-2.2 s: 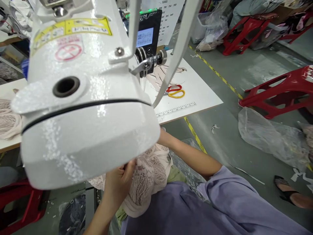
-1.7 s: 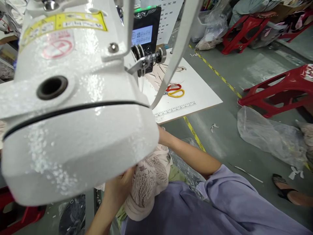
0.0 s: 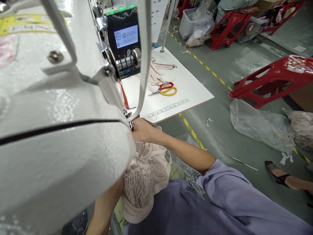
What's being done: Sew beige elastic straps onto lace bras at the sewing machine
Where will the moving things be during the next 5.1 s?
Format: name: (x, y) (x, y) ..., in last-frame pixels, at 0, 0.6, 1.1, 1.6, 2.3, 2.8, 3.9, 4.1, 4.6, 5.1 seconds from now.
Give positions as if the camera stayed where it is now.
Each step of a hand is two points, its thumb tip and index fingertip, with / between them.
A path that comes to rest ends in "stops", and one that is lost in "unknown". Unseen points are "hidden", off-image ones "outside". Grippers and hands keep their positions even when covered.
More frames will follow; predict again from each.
beige lace bra: (144, 176) (143, 175) (144, 176) (142, 168) (141, 168) (148, 164) (148, 161) (151, 161) (142, 161) (142, 164)
left hand: (126, 160)/(128, 151) (125, 159)/(126, 152) (125, 160)/(126, 152) (119, 162)/(119, 157) (119, 163)/(116, 154) (140, 164)/(132, 150) (139, 161)/(133, 146) (139, 161)/(132, 147) (114, 156)/(116, 160) (117, 157)/(116, 168)
right hand: (124, 134)/(128, 132) (124, 133)/(128, 131) (124, 133)/(128, 132) (121, 133)/(121, 130) (123, 132)/(122, 130) (124, 133)/(124, 132) (123, 130)/(120, 128) (125, 129)/(121, 127) (122, 129)/(120, 128) (124, 130)/(124, 129)

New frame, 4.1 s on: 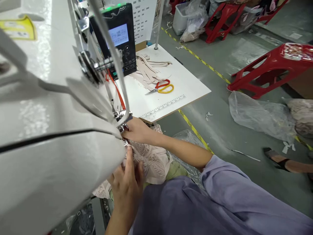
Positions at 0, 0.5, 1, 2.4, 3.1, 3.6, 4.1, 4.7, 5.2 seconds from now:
beige lace bra: (149, 162) (141, 162) (141, 165) (153, 159) (174, 151) (153, 178) (150, 179) (147, 171) (153, 187)
left hand: (138, 162)/(129, 149) (112, 160)/(115, 163) (115, 160)/(114, 171) (138, 176)/(134, 179) unknown
right hand: (122, 131)/(117, 130) (118, 131)/(117, 130) (121, 132)/(120, 131) (169, 121)/(172, 127) (167, 148)/(166, 141) (151, 172)/(148, 169) (148, 169)/(147, 168) (147, 192)/(147, 194) (145, 190)/(149, 191)

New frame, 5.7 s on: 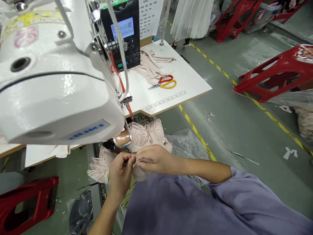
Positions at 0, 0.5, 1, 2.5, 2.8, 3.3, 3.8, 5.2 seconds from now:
beige lace bra: (142, 163) (142, 160) (142, 159) (132, 150) (132, 150) (137, 147) (138, 145) (137, 153)
left hand: (133, 158)/(135, 159) (130, 159)/(133, 157) (133, 159)/(135, 158) (112, 149)/(121, 141) (116, 147)/(122, 140) (122, 146)/(121, 137) (120, 146)/(120, 137) (122, 153)/(125, 151)
right hand: (139, 163)/(140, 167) (138, 149)/(137, 152) (141, 155)/(137, 156) (130, 139)/(123, 138) (131, 143)/(127, 129) (129, 130)/(119, 127) (128, 129)/(117, 126) (135, 147)/(138, 148)

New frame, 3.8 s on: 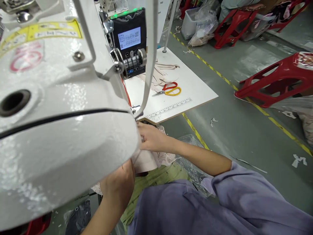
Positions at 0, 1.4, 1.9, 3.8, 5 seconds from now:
beige lace bra: (146, 160) (145, 169) (126, 189) (149, 181) (138, 183)
red and yellow scissors: (169, 89) (169, 89) (169, 89) (179, 135) (150, 177)
left hand: (126, 160)/(126, 150) (129, 170)/(131, 165) (110, 181)/(112, 178) (133, 172)/(134, 169) (127, 174)/(131, 178)
right hand: (135, 142)/(123, 138) (143, 163)/(145, 163) (116, 169)/(115, 168) (183, 138)/(176, 130) (156, 188)/(148, 172)

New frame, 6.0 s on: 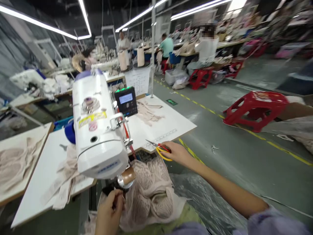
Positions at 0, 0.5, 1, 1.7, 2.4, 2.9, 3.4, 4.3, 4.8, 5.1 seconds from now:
beige lace bra: (144, 206) (152, 201) (151, 199) (144, 179) (144, 178) (144, 178) (141, 183) (140, 189) (140, 196) (145, 190)
red and yellow scissors: (161, 149) (159, 132) stops
left hand: (122, 195)/(124, 194) (130, 195)/(129, 202) (133, 185)/(139, 199) (128, 181)/(127, 174) (128, 182)/(126, 174) (128, 182)/(127, 174) (124, 183)/(124, 180) (122, 185)/(125, 183) (123, 188)/(124, 184) (143, 203)/(137, 193)
right hand: (162, 151)/(160, 147) (150, 194)/(146, 184) (139, 174)/(140, 176) (128, 158)/(129, 159) (128, 157)/(132, 158) (128, 157)/(132, 158) (126, 159)/(127, 161) (133, 163)/(131, 160) (135, 167)/(134, 168) (149, 204)/(147, 202)

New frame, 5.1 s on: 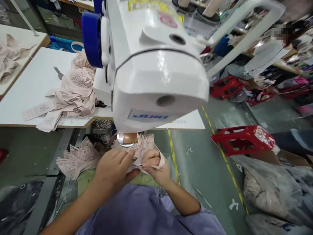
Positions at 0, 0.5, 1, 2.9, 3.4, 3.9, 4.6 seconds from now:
beige lace bra: (143, 155) (145, 168) (133, 169) (152, 171) (147, 175) (141, 179) (137, 177)
left hand: (135, 164)/(132, 154) (128, 165)/(129, 166) (122, 171)/(123, 175) (155, 164)/(151, 167) unknown
right hand: (144, 168)/(142, 166) (139, 190)/(138, 193) (153, 152)/(154, 149) (162, 150)/(162, 157) (164, 98)/(166, 96) (165, 95)/(167, 94) (156, 130)/(154, 132)

